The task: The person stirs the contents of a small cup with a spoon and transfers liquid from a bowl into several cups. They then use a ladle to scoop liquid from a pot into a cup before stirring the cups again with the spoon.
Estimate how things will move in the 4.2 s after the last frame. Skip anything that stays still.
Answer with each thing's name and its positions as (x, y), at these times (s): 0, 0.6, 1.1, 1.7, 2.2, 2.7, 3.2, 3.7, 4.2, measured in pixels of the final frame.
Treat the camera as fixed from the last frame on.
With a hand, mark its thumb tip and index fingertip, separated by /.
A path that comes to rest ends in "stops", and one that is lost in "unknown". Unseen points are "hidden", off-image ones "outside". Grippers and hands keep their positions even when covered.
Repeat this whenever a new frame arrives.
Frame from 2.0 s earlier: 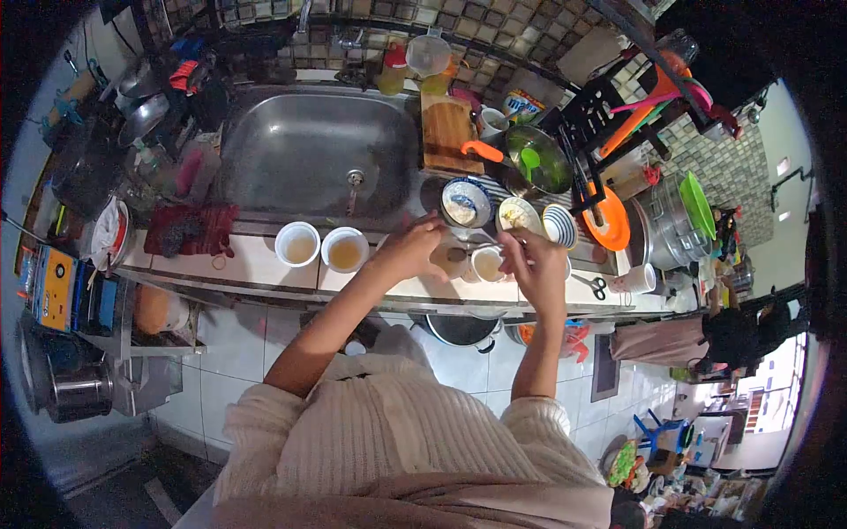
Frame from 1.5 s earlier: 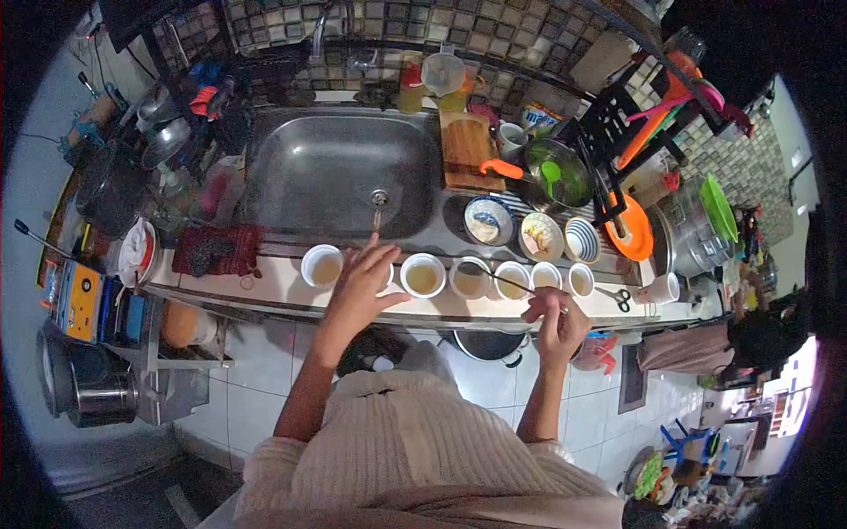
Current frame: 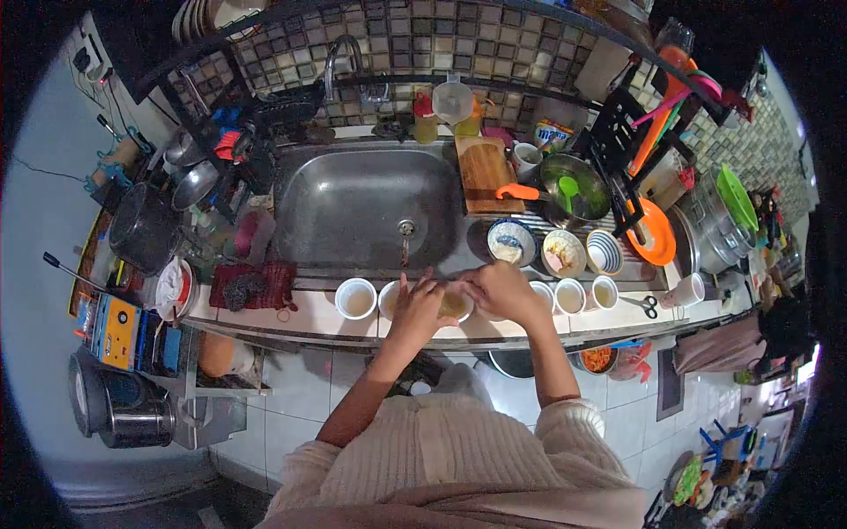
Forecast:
long metal spoon: (459, 286) (458, 287) (465, 288) (471, 291) (492, 299) (404, 301) (401, 289) (404, 290) (433, 302)
left hand: (454, 324)/(445, 288) (454, 324)/(444, 286) (455, 324)/(444, 287) (454, 324)/(444, 284) (384, 323)/(369, 276) (401, 328)/(387, 286) (402, 322)/(392, 282) stops
right hand: (460, 282)/(464, 278) (468, 284)/(463, 280) (480, 290)/(475, 283) (486, 302)/(482, 296) (527, 324)/(522, 316) (415, 303)/(416, 298) (403, 290)/(410, 284) (419, 292)/(423, 287) (457, 320)/(461, 316)

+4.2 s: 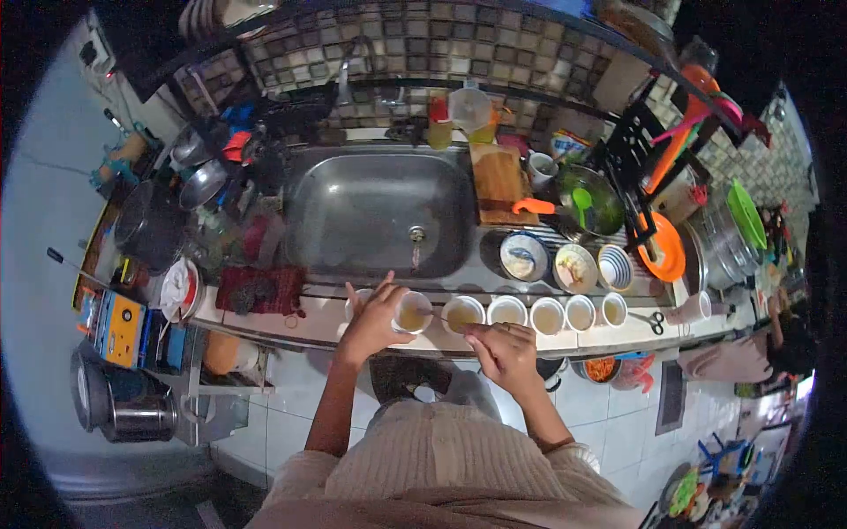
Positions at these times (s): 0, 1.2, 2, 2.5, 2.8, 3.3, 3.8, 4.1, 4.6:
long metal spoon: (447, 321) (622, 264) (581, 219) (577, 203) (595, 196) (599, 188) (599, 179) (591, 174) (584, 176)
green plastic ladle: (582, 204) (582, 204) (593, 199) (600, 207) (611, 201) (636, 194) (629, 185) (625, 190) (608, 211)
white plastic cup: (412, 313) (624, 267) (635, 232) (625, 216) (625, 207) (619, 203) (620, 192) (615, 190) (611, 191)
left hand: (413, 337)/(406, 291) (591, 321)/(573, 252) (610, 277)/(566, 231) (602, 247)/(571, 205) (605, 234)/(588, 198) (608, 223)/(587, 196) (609, 215)/(591, 186) (604, 213)/(583, 184) (595, 215)/(577, 184)
right hand: (470, 340)/(475, 337) (658, 224)/(644, 219) (597, 203)/(598, 197) (619, 198)/(617, 202) (633, 198)/(630, 202) (659, 198)/(657, 198) (642, 223)/(646, 223) (646, 210)/(644, 207) (633, 208)/(627, 209)

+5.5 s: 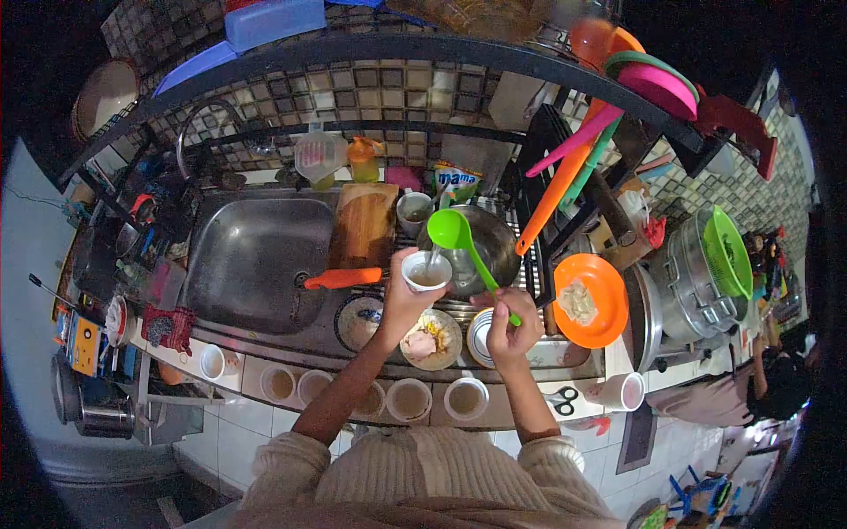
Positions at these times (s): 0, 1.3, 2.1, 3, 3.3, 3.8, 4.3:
long metal spoon: (430, 259) (438, 245) (423, 244) (250, 412) (205, 415) (229, 401) (231, 377)
green plastic ladle: (464, 246) (482, 265) (493, 250) (467, 243) stops
white plastic cup: (426, 272) (426, 279) (411, 286) (266, 416) (230, 409) (249, 385) (259, 373)
left hand: (449, 289)/(420, 251) (446, 292)/(419, 260) (436, 304)/(401, 263) (291, 441)/(257, 385) (250, 426)/(222, 389) (266, 398)/(238, 365) (275, 385)/(250, 353)
right hand: (502, 299)/(500, 291) (522, 280)/(522, 277) (526, 278)/(526, 274) (248, 397)/(239, 378) (215, 423)/(208, 414) (237, 412)/(237, 403) (239, 383)/(232, 370)

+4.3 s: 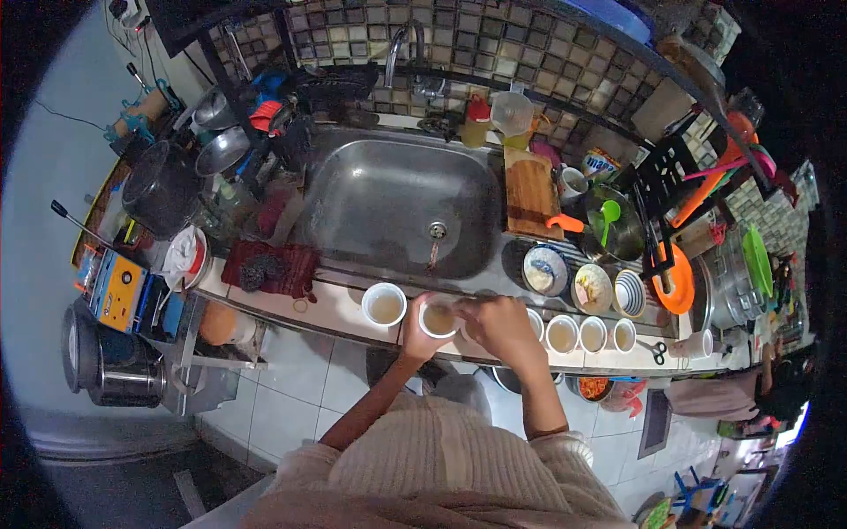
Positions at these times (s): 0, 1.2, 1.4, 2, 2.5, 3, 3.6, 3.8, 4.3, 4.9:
long metal spoon: (454, 315) (448, 304) (448, 305) (447, 305) (454, 306) (489, 311) (470, 323) (479, 315) (476, 318) (465, 302)
right hand: (469, 320)/(457, 305) (462, 300)/(459, 293) (463, 301)/(461, 296) (459, 294)/(457, 289) (471, 304)/(474, 298) (530, 329)/(525, 327) (498, 328)/(498, 323) (513, 317)/(512, 309) (525, 308)/(520, 304) (525, 293)/(519, 288)

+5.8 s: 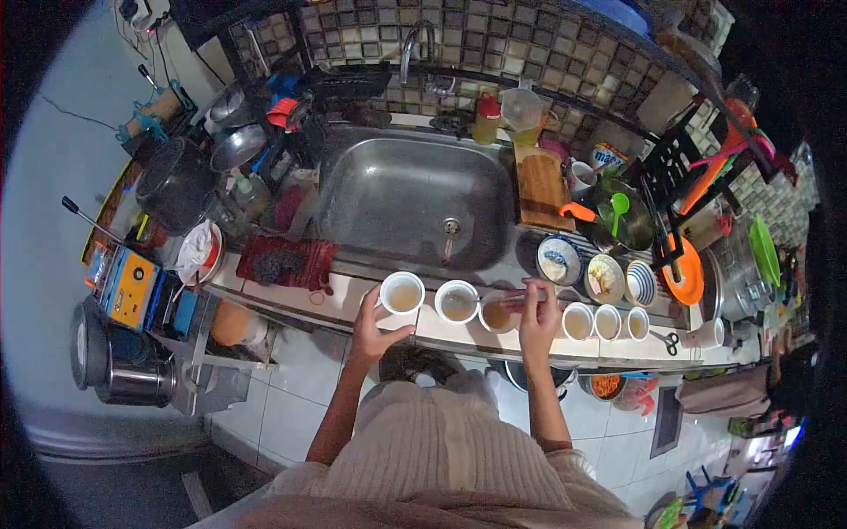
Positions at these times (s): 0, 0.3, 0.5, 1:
long metal spoon: (495, 300) (490, 301) (492, 296) (443, 285)
left hand: (411, 324)/(384, 282) (417, 315)/(386, 274) (417, 312)/(392, 273) (417, 316)/(393, 266)
right hand: (532, 286)/(524, 283) (546, 286)/(537, 284) (551, 280)/(540, 280) (486, 279)/(481, 273)

